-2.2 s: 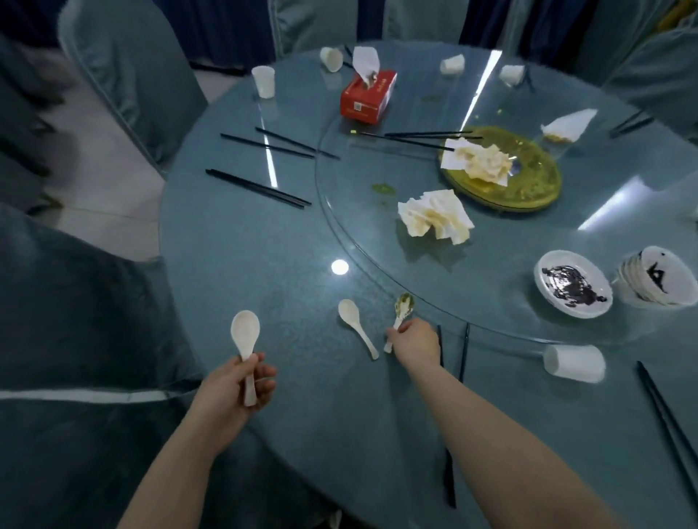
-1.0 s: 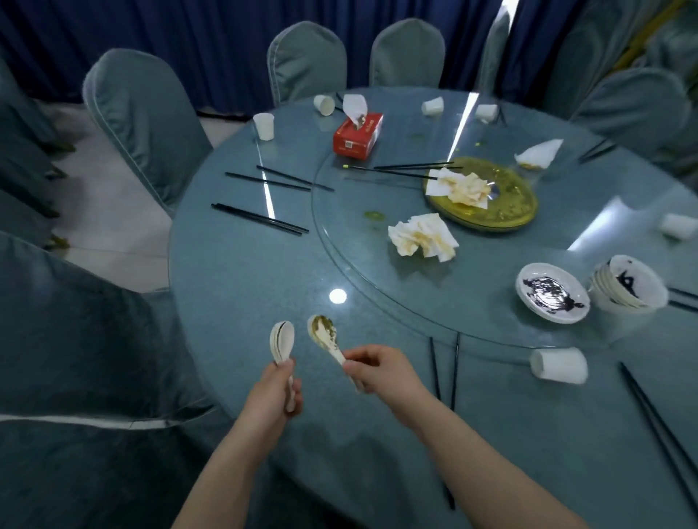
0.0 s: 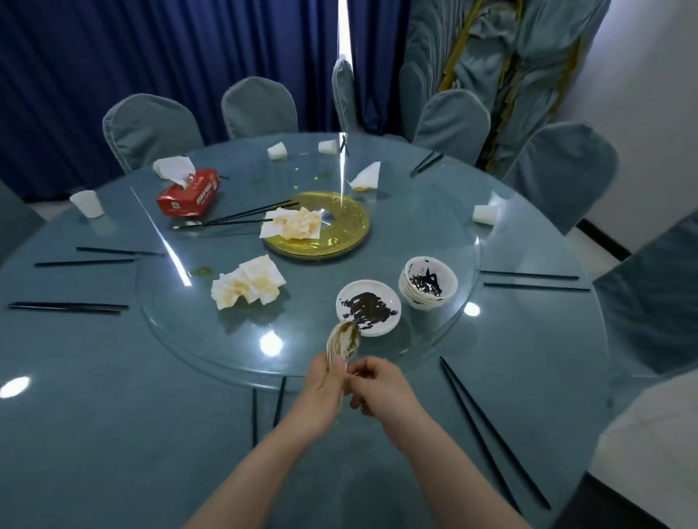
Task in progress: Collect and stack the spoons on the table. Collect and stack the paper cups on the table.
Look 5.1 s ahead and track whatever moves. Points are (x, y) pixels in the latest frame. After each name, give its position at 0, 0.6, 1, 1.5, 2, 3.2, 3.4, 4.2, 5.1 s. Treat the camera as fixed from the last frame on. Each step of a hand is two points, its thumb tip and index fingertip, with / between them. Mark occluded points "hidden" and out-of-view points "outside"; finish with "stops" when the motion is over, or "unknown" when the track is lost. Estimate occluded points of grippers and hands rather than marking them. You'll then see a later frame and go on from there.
white ceramic spoons, nested bunch: (337, 349) (362, 305) (357, 303) (352, 305) (351, 308) (351, 308) (351, 308) hidden hidden
white spoon with green stains: (347, 342) (367, 299) (371, 301) (365, 300) (364, 301) (364, 301) (364, 301) hidden hidden
plain white ceramic spoon: (344, 346) (370, 295) (371, 294) (363, 295) (360, 299) hidden hidden hidden hidden
white paper cup: (374, 381) (374, 381) (374, 381) (374, 381) (371, 384) outside hidden hidden hidden
left hand: (338, 353)/(347, 357) (363, 315)/(373, 320) (358, 307)/(357, 317) (350, 308)/(347, 306) (320, 349)/(322, 338) unknown
right hand: (340, 382)/(342, 377) (365, 314)/(365, 311) (369, 312)/(370, 308) (378, 314)/(370, 307) (378, 390)/(380, 390) outside outside outside outside

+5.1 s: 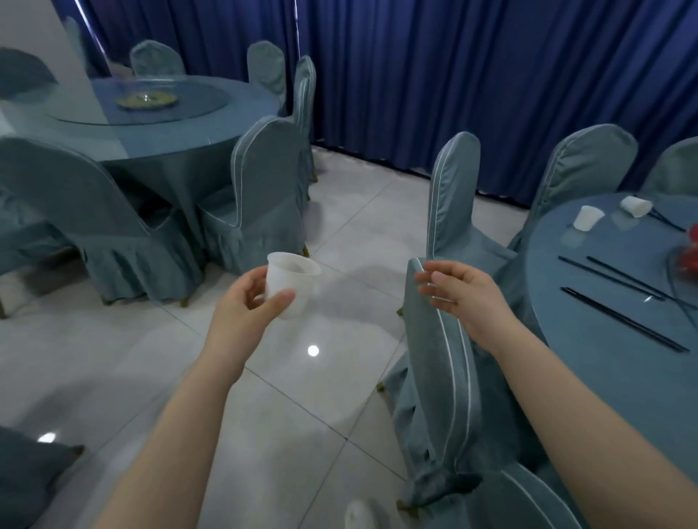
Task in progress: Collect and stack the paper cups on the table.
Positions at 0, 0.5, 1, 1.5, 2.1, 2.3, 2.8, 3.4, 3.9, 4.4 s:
white paper cup: (290, 285) (321, 164) (402, 122) (465, 112) (505, 122) (513, 131) (516, 133) (448, 103) (430, 96) (465, 87)
white paper cup: (588, 218) (588, 218) (588, 218) (588, 218) (588, 218) (590, 217) (561, 213) (486, 125) (436, 103) (470, 96)
left hand: (292, 290)/(282, 266) (320, 162)/(316, 155) (399, 120)/(402, 114) (464, 110)/(466, 103) (502, 121)/(506, 115) (511, 129)/(514, 124) (514, 133)/(516, 125) (445, 110)/(451, 95) (430, 102)/(436, 90) (465, 91)/(471, 81)
right hand: (434, 275)/(423, 267) (423, 189)/(418, 185) (474, 175)/(472, 171) (517, 178)/(523, 176) (548, 199)/(572, 201) (565, 207)/(587, 205) (555, 199)/(572, 195) (478, 117)/(491, 107) (430, 92)/(440, 88) (474, 88)/(477, 83)

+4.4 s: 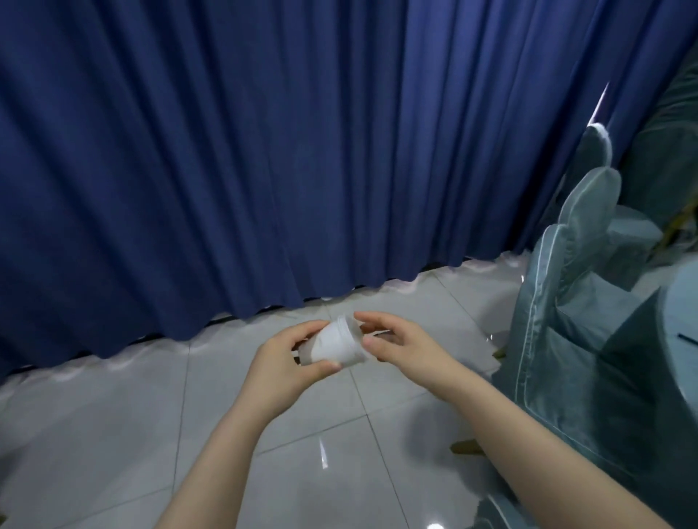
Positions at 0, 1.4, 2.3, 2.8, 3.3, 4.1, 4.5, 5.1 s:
white paper cup: (327, 346) (625, 210) (586, 206) (518, 176) (525, 152) (579, 130) (651, 126) outside
white paper cup: (342, 340) (633, 213) (601, 211) (533, 191) (536, 166) (589, 136) (666, 133) outside
white paper cup: hidden outside (657, 288) (553, 187) (542, 165) (594, 133) (672, 130) outside
left hand: (341, 365)/(335, 324) (627, 207)/(626, 199) (584, 203)/(588, 198) (516, 184)/(527, 169) (525, 158)/(534, 147) (578, 129)/(582, 126) (650, 123)/(658, 122) outside
right hand: (359, 338)/(354, 315) outside (637, 271)/outside (534, 173)/(559, 168) (540, 155)/(543, 150) (634, 147)/(637, 147) (693, 158)/(697, 154) outside

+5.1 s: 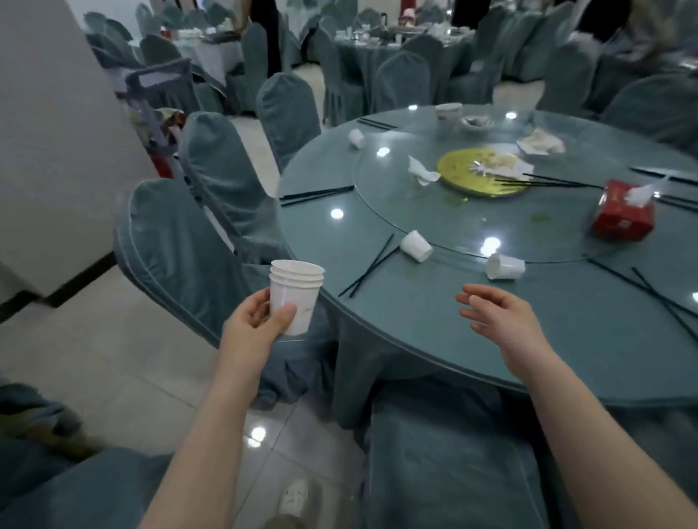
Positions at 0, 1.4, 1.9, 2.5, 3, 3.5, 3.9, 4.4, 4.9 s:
white paper cup: (292, 307) (355, 205) (354, 199) (344, 188) (358, 195) (335, 198) (309, 191) (200, 184) (143, 174)
white paper cup: (296, 281) (361, 193) (360, 188) (350, 177) (366, 182) (341, 184) (315, 181) (210, 176) (154, 166)
white paper cup: (298, 272) (364, 189) (363, 184) (352, 172) (368, 178) (343, 179) (317, 175) (214, 172) (159, 163)
white paper cup: (505, 267) (502, 262) (423, 213) (412, 235) (437, 250) (423, 231) (378, 167) (219, 153) (166, 150)
white paper cup: (417, 247) (417, 247) (417, 247) (423, 250) (428, 254) (416, 241) (363, 179) (213, 164) (163, 158)
left hand: (291, 307)/(280, 289) (352, 202)/(353, 196) (352, 194)/(352, 191) (342, 185)/(344, 181) (356, 190)/(359, 187) (332, 195)/(333, 191) (309, 194)/(303, 180) (205, 194)/(199, 173) (149, 183)/(144, 162)
right hand: (470, 298)/(463, 289) (498, 275)/(491, 245) (409, 220)/(433, 203) (406, 242)/(420, 225) (422, 262)/(455, 242) (411, 241)/(427, 228) (368, 182)/(389, 156) (222, 173)/(222, 149) (172, 152)/(168, 143)

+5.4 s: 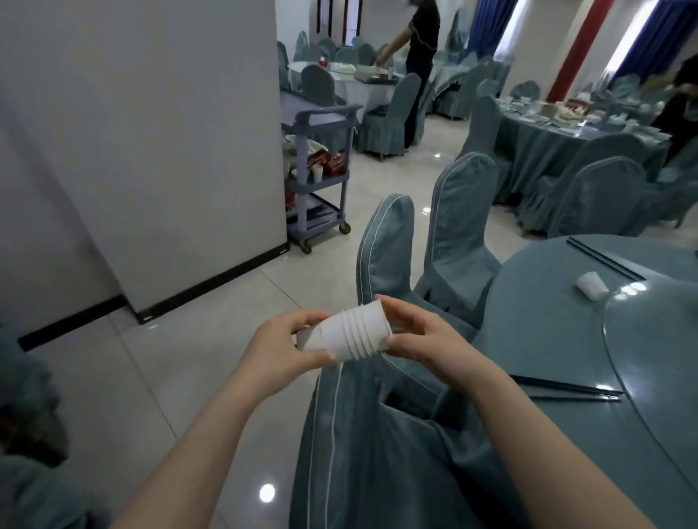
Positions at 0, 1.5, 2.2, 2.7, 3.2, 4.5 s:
white paper cup: (324, 340) (241, 131) (340, 91) (416, 77) (481, 93) (590, 151)
white paper cup: (348, 334) (275, 162) (357, 125) (441, 125) (504, 135) (593, 186)
white paper cup: (357, 332) (280, 160) (360, 124) (444, 124) (507, 135) (597, 186)
white paper cup: (375, 326) (289, 156) (366, 121) (451, 122) (513, 133) (605, 187)
white paper cup: (365, 329) (283, 156) (363, 121) (447, 122) (510, 133) (601, 187)
left hand: (333, 360)/(334, 321) (263, 172)/(268, 161) (351, 132)/(352, 122) (433, 129)/(439, 123) (493, 141)/(501, 133) (579, 188)/(590, 182)
right hand: (382, 343)/(373, 299) (332, 179)/(328, 170) (387, 144)/(387, 139) (459, 164)/(461, 157) (503, 187)/(508, 181) (587, 273)/(606, 269)

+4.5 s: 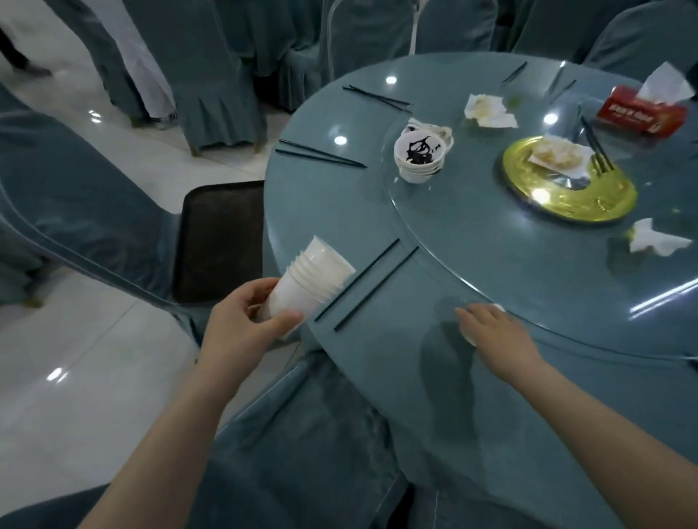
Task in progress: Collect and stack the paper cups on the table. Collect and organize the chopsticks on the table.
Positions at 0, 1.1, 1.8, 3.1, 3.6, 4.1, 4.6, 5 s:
white paper cup: (292, 301) (382, 244) (429, 202) (422, 202) stops
white paper cup: (308, 284) (398, 244) (432, 192) hidden hidden hidden hidden hidden
white paper cup: (314, 276) (405, 241) (433, 187) hidden hidden hidden hidden hidden
white paper cup: (328, 262) (421, 238) (437, 178) hidden hidden hidden hidden hidden
white paper cup: (321, 269) (413, 239) (436, 182) hidden hidden hidden hidden hidden
white paper cup: (480, 323) (435, 229) (441, 170) hidden hidden hidden hidden hidden
left hand: (303, 316)/(287, 286) (363, 268)/(340, 224) (310, 255)/(299, 223) unknown
right hand: (483, 337)/(457, 302) (405, 245)/(438, 216) (414, 217)/(432, 213) unknown

